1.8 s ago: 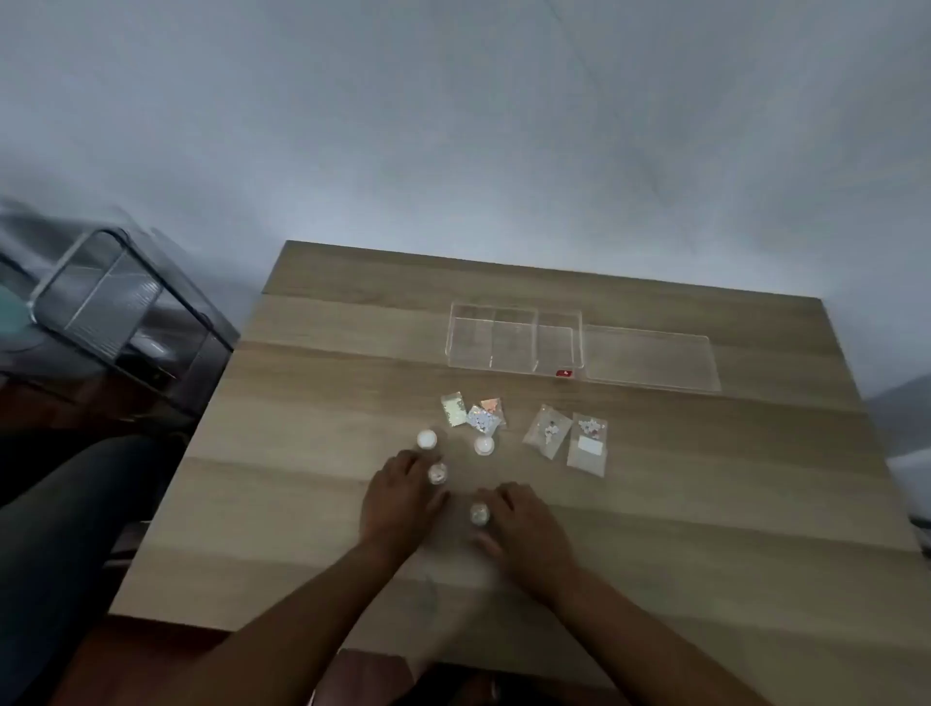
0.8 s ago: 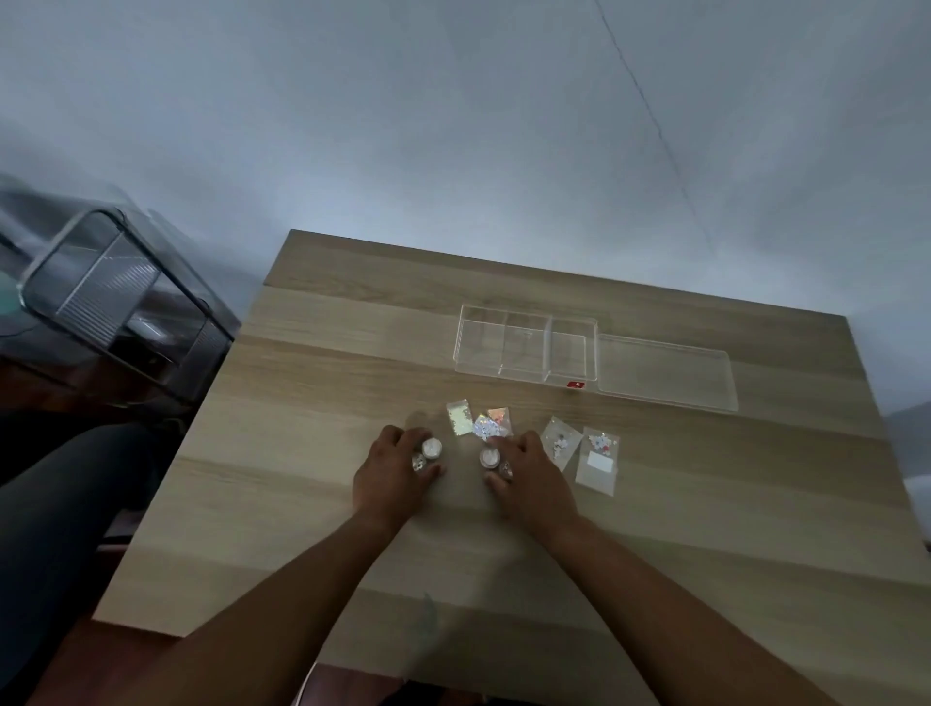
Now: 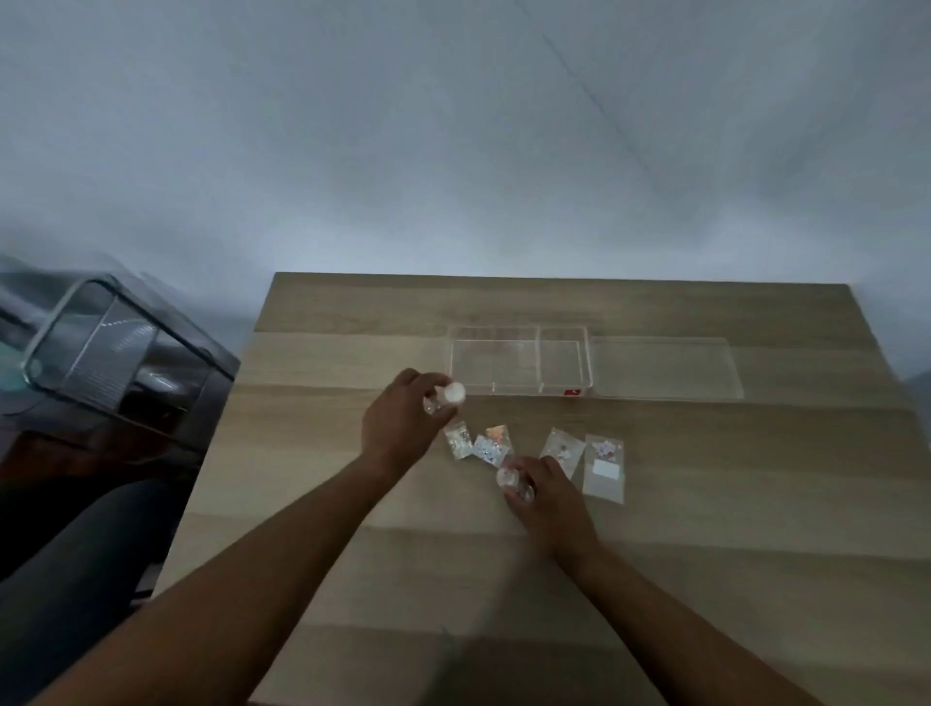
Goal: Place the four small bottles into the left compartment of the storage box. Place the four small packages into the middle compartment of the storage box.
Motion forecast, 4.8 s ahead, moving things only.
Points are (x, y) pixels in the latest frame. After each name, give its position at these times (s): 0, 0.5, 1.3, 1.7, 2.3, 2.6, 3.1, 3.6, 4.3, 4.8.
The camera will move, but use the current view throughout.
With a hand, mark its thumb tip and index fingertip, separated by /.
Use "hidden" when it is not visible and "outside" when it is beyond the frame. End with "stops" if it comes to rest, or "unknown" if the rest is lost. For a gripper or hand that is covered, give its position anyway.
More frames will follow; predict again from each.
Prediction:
small white-capped bottle: (433, 402) (446, 383) (462, 358) stops
small white-capped bottle: (454, 393) (483, 350) stops
small white-capped bottle: (524, 489) (553, 483) (546, 397) (478, 350) (481, 368) (483, 376) stops
small white-capped bottle: (508, 477) (538, 471) (529, 389) (465, 348) (462, 377) stops
small yellow-green package: (458, 440) (458, 440) (458, 440) (458, 440) (458, 440) (458, 440) (462, 440) (457, 449) (519, 353) (516, 375)
bunch of small blue and orange packages: (493, 445) (493, 445) (493, 445) (493, 445) (493, 445) (493, 445) (492, 443) (490, 445) (563, 447) (581, 396)
left hand: (455, 409)/(449, 383) (482, 353)/(482, 336) (451, 359)/(445, 346) (445, 385)/(446, 373) (441, 382)/(444, 377) (441, 379)/(443, 380) (455, 443)/(450, 425) (442, 441)/(442, 445) (512, 340)/(514, 343) (498, 336)/(501, 324)
right hand: (504, 489)/(506, 463) (534, 480)/(540, 456) (529, 400)/(534, 378) (466, 359)/(462, 336) (463, 374)/(454, 359) (478, 352)/(468, 351) (489, 447)/(513, 435) (497, 450)/(501, 446) (577, 451)/(571, 449) (592, 403)/(593, 402)

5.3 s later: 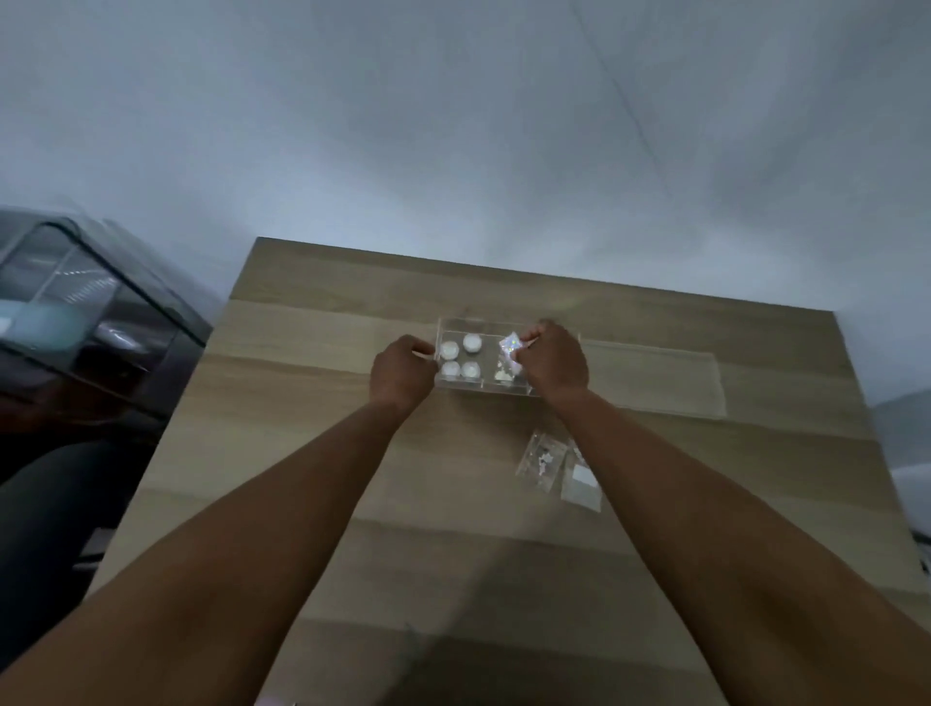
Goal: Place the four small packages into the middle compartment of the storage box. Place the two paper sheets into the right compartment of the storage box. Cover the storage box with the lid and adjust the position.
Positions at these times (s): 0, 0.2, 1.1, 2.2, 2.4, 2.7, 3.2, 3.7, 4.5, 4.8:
bunch of small blue and orange packages: (511, 349) (502, 349) (504, 369) stops
paper sheet in clear sleeve: (541, 461) (541, 461) (541, 461) (547, 449) (559, 415) (557, 354) (562, 369) (546, 378) hidden hidden
paper sheet in clear sleeve with white label: (582, 482) (582, 482) (582, 482) (594, 470) (602, 464) (606, 457) (623, 430) (566, 357) (550, 370) (550, 370)
left hand: (433, 363)/(432, 352) (435, 362)/(433, 353) (479, 409)/(453, 405) (528, 454)/(525, 442) (540, 419)/(533, 403) (542, 360)/(546, 350) (572, 353)/(556, 359) (450, 346)/(439, 314) (485, 337)/(482, 312) (629, 392)/(639, 374)
right hand: (515, 355)/(516, 343) (508, 353)/(511, 345) (593, 427)/(598, 434) (607, 483)/(608, 475) (617, 477)/(619, 468) (620, 472)/(625, 462) (640, 442)/(642, 430) (584, 360)/(581, 347) (635, 347)/(627, 340) (709, 382)/(706, 375)

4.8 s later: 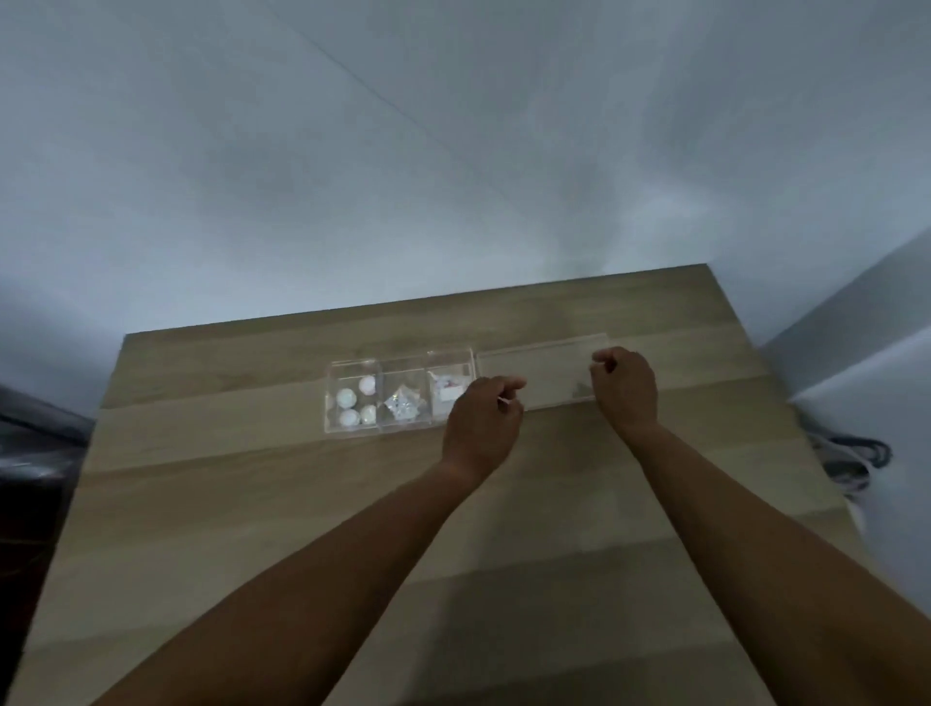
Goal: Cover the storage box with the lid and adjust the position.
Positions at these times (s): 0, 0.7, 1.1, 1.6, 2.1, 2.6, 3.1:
clear plastic lid: (545, 373) (552, 374) (570, 363) (415, 382) (405, 385) (404, 388) (404, 394)
left hand: (515, 399)/(522, 378) (541, 398)/(520, 365) (522, 375)/(512, 337) (330, 398)/(324, 352) (315, 408)/(320, 362) (320, 404)/(317, 363) (342, 415)/(314, 371)
right hand: (597, 365)/(596, 358) (595, 390)/(626, 362) (622, 359)/(649, 353) (458, 388)/(488, 366) (451, 399)/(465, 379) (455, 405)/(470, 374) (458, 412)/(480, 375)

